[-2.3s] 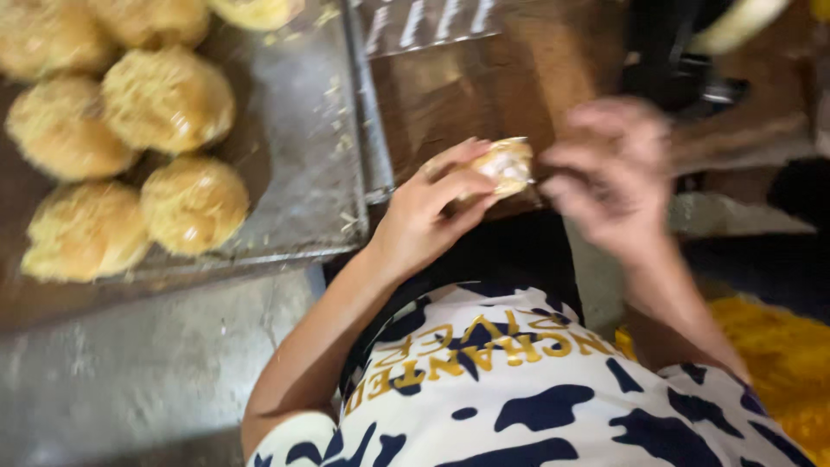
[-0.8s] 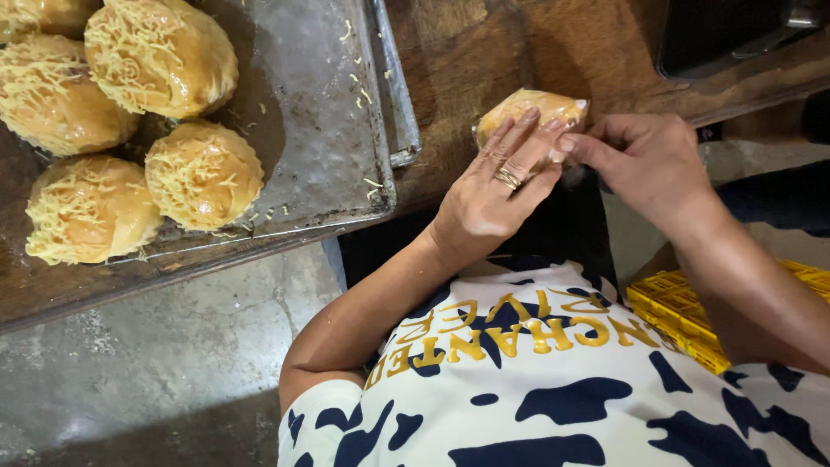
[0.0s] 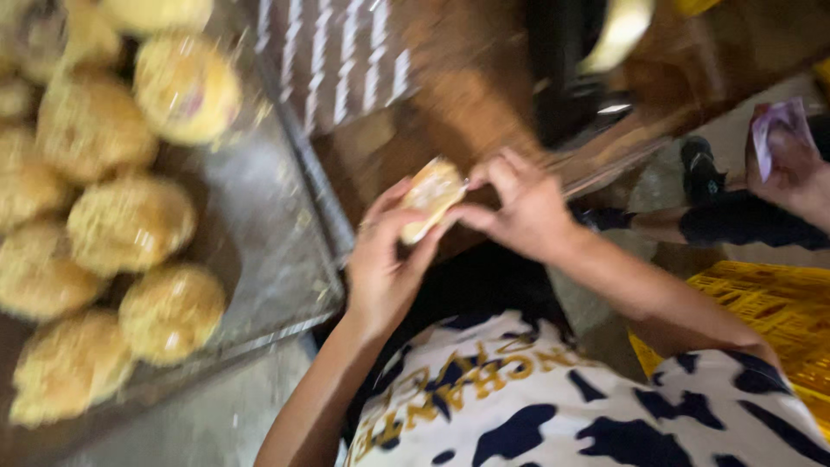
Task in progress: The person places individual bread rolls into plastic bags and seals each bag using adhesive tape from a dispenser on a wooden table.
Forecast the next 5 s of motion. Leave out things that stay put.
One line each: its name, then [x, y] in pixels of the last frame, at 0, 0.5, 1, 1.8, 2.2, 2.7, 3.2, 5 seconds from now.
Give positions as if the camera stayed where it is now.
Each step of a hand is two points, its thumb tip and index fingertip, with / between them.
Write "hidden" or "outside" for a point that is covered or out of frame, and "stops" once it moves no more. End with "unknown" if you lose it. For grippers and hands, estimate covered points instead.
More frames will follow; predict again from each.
plastic-wrapped bread roll: [432, 198] [672, 58] hidden hidden hidden hidden hidden hidden
cheese-topped bread roll with purple filling: [185, 88] [185, 88] [185, 88] [185, 88] [185, 88] [185, 88] [185, 88] [273, 130]
clear plastic wrapper with white print: [331, 54] [331, 54] [308, 59] [295, 72] [289, 63] [292, 44] [362, 179] [411, 213]
left hand: [437, 228]/[420, 211] [407, 122]/[382, 86] [347, 79]/[325, 81] [314, 55]/[309, 57] [282, 41]/[271, 37] [326, 62]/[320, 37] [437, 221]/[437, 200] [453, 282]/[461, 246]
right hand: [451, 209]/[471, 172] [771, 10]/outside outside [351, 142]/[339, 124] [355, 131]/[351, 117] [312, 49]/[295, 16] [358, 37]/[358, 59] [312, 97]/[291, 104]

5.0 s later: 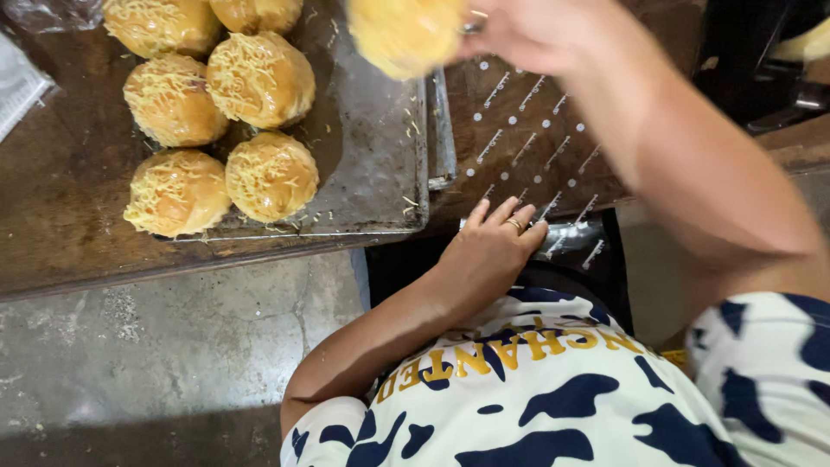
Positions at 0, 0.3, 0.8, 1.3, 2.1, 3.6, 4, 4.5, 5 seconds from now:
cheese-topped bread roll with purple filling: [405, 29] [557, 97] [555, 132] [547, 133] [542, 126] [541, 145] [538, 149] [561, 158] [559, 150]
clear plastic wrapper with white print: [532, 162] [531, 149] [553, 116] [549, 120] [537, 118] [537, 137] [539, 146] [561, 158] [561, 149]
left hand: [520, 252]/[542, 221] [505, 257]/[531, 225] [533, 161]/[525, 147] [535, 110]/[521, 70] [539, 147]/[558, 98] [526, 140]/[539, 104] [529, 200]/[542, 166] [536, 206]/[555, 185] [538, 198]/[558, 177]
right hand: [477, 1]/[448, 2] [599, 107]/[572, 69] [599, 161]/[565, 126] [570, 116]/[578, 109] [567, 60]/[587, 24] [549, 178]/[560, 132] [582, 194]/[596, 160] [828, 87]/[807, 104] [800, 127]/[791, 138]

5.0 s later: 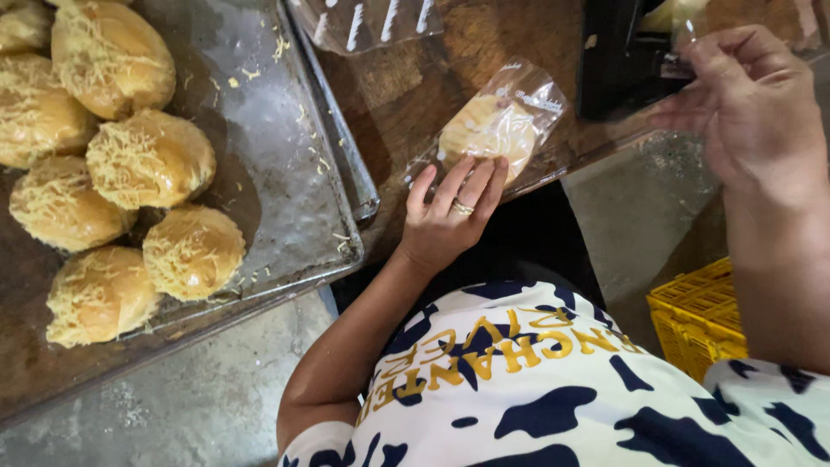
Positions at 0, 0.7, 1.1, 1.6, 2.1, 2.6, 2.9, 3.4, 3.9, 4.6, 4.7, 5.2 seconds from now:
cheese-topped bread roll with purple filling: [488, 140] [488, 138] [485, 133] [486, 133] [473, 130] [485, 127] [483, 140] [477, 146] [470, 150] [460, 157] [458, 158] [474, 154]
clear plastic wrapper with white print: [495, 134] [495, 132] [491, 128] [492, 128] [476, 129] [483, 122] [482, 137] [475, 139] [471, 147] [460, 157] [458, 158] [477, 154]
strip of clear tape: [686, 23] [557, 166] [503, 152] hidden hidden hidden hidden hidden hidden hidden hidden hidden
left hand: [490, 186]/[501, 161] [492, 189]/[501, 164] [499, 192]/[504, 165] [520, 208]/[496, 171] [469, 143]/[427, 102] [464, 174]/[459, 128] [470, 184]/[474, 136] [477, 164]/[474, 138] [472, 157]/[442, 97] [462, 162]/[460, 145] [469, 173]/[463, 155] [478, 186]/[473, 172]
right hand: [709, 47]/[704, 60] [575, 175]/[569, 191] [510, 149]/[520, 157] [536, 161]/[555, 153] [523, 128]/[520, 113] [512, 166]/[516, 114] [499, 183]/[499, 129] [491, 152]/[495, 133] [486, 150]/[485, 90] [475, 179]/[475, 147] [476, 172]/[476, 150] [584, 112]/[597, 104]

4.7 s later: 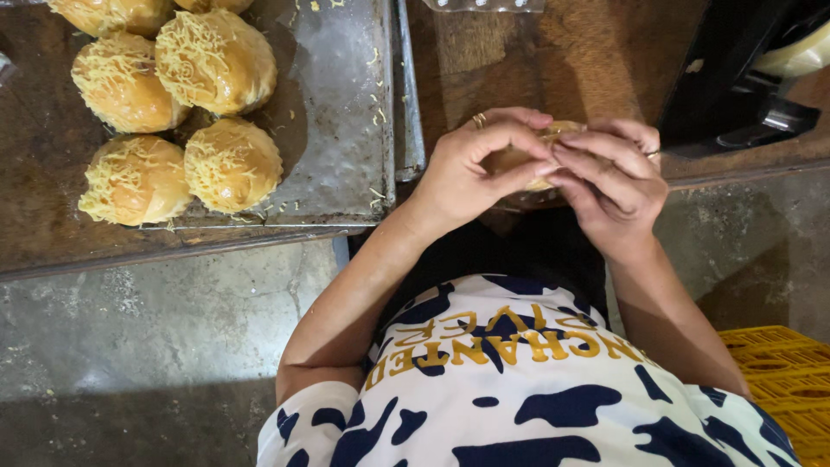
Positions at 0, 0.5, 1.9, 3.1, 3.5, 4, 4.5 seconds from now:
cheese-topped bread roll with purple filling: [536, 157] [553, 157] [558, 162] [548, 140] [558, 162] [549, 161] [551, 154]
clear plastic wrapper with white print: [536, 157] [555, 158] [558, 162] [553, 150] [564, 168] [563, 160] [555, 152]
left hand: [541, 175]/[544, 155] [545, 190]/[547, 175] [561, 208]/[568, 194] [538, 153]/[501, 102] [548, 201]/[544, 118] [536, 196]/[532, 119] [537, 191]/[535, 107]
right hand: [546, 176]/[557, 154] [677, 149]/[695, 144] [583, 185]/[598, 196] [563, 168]/[602, 109] [580, 187]/[574, 111] [636, 187]/[624, 157] [547, 208]/[559, 181]

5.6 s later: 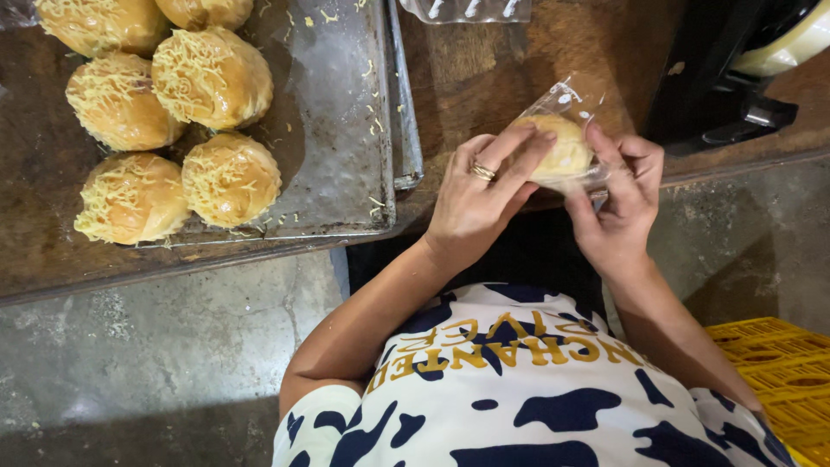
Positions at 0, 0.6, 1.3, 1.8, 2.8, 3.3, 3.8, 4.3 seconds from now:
cheese-topped bread roll with purple filling: [550, 148] [541, 149] [537, 161] [545, 156] [557, 152] [542, 147] [546, 135] [536, 134]
clear plastic wrapper with white print: [555, 139] [544, 142] [537, 158] [545, 156] [560, 153] [545, 147] [546, 137] [536, 134]
strip of clear tape: hidden hidden hidden hidden hidden [591, 203] [553, 174] hidden
left hand: [528, 187]/[548, 138] [541, 188]/[550, 159] [537, 162]/[536, 135] [549, 193]/[551, 165] [549, 196]/[561, 183] [550, 201]/[559, 189] [544, 180]/[542, 166] [540, 170]/[523, 137]
right hand: [564, 183]/[590, 135] [550, 180]/[568, 153] [550, 158]/[553, 133] [550, 181]/[563, 162] [759, 160]/[744, 165] [591, 182]/[596, 198] [556, 164]/[580, 158] [548, 149]/[577, 144]

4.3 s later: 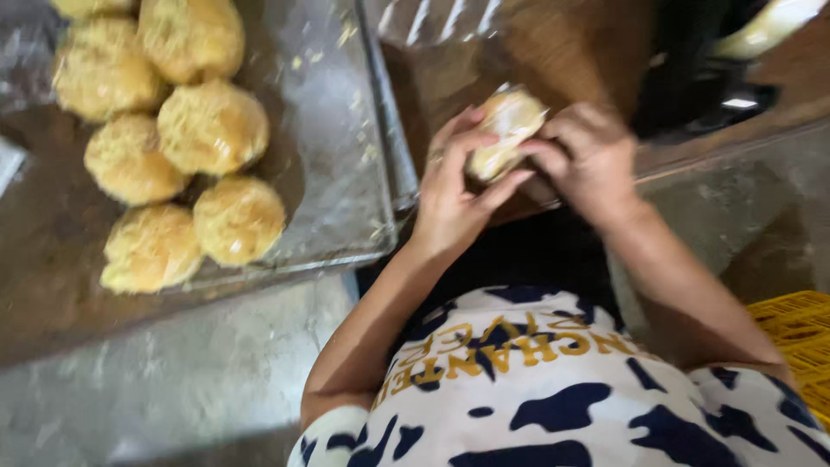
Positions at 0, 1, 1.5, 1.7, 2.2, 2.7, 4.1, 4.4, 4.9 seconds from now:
clear plastic wrapper with white print: hidden outside outside outside outside outside outside [423, 38] [467, 140]
left hand: [512, 168]/[489, 140] [433, 17]/[407, 3] [436, 22]/[415, 9] [428, 12]/[419, 3] outside outside outside [466, 113]/[470, 59] [492, 225]/[508, 186]

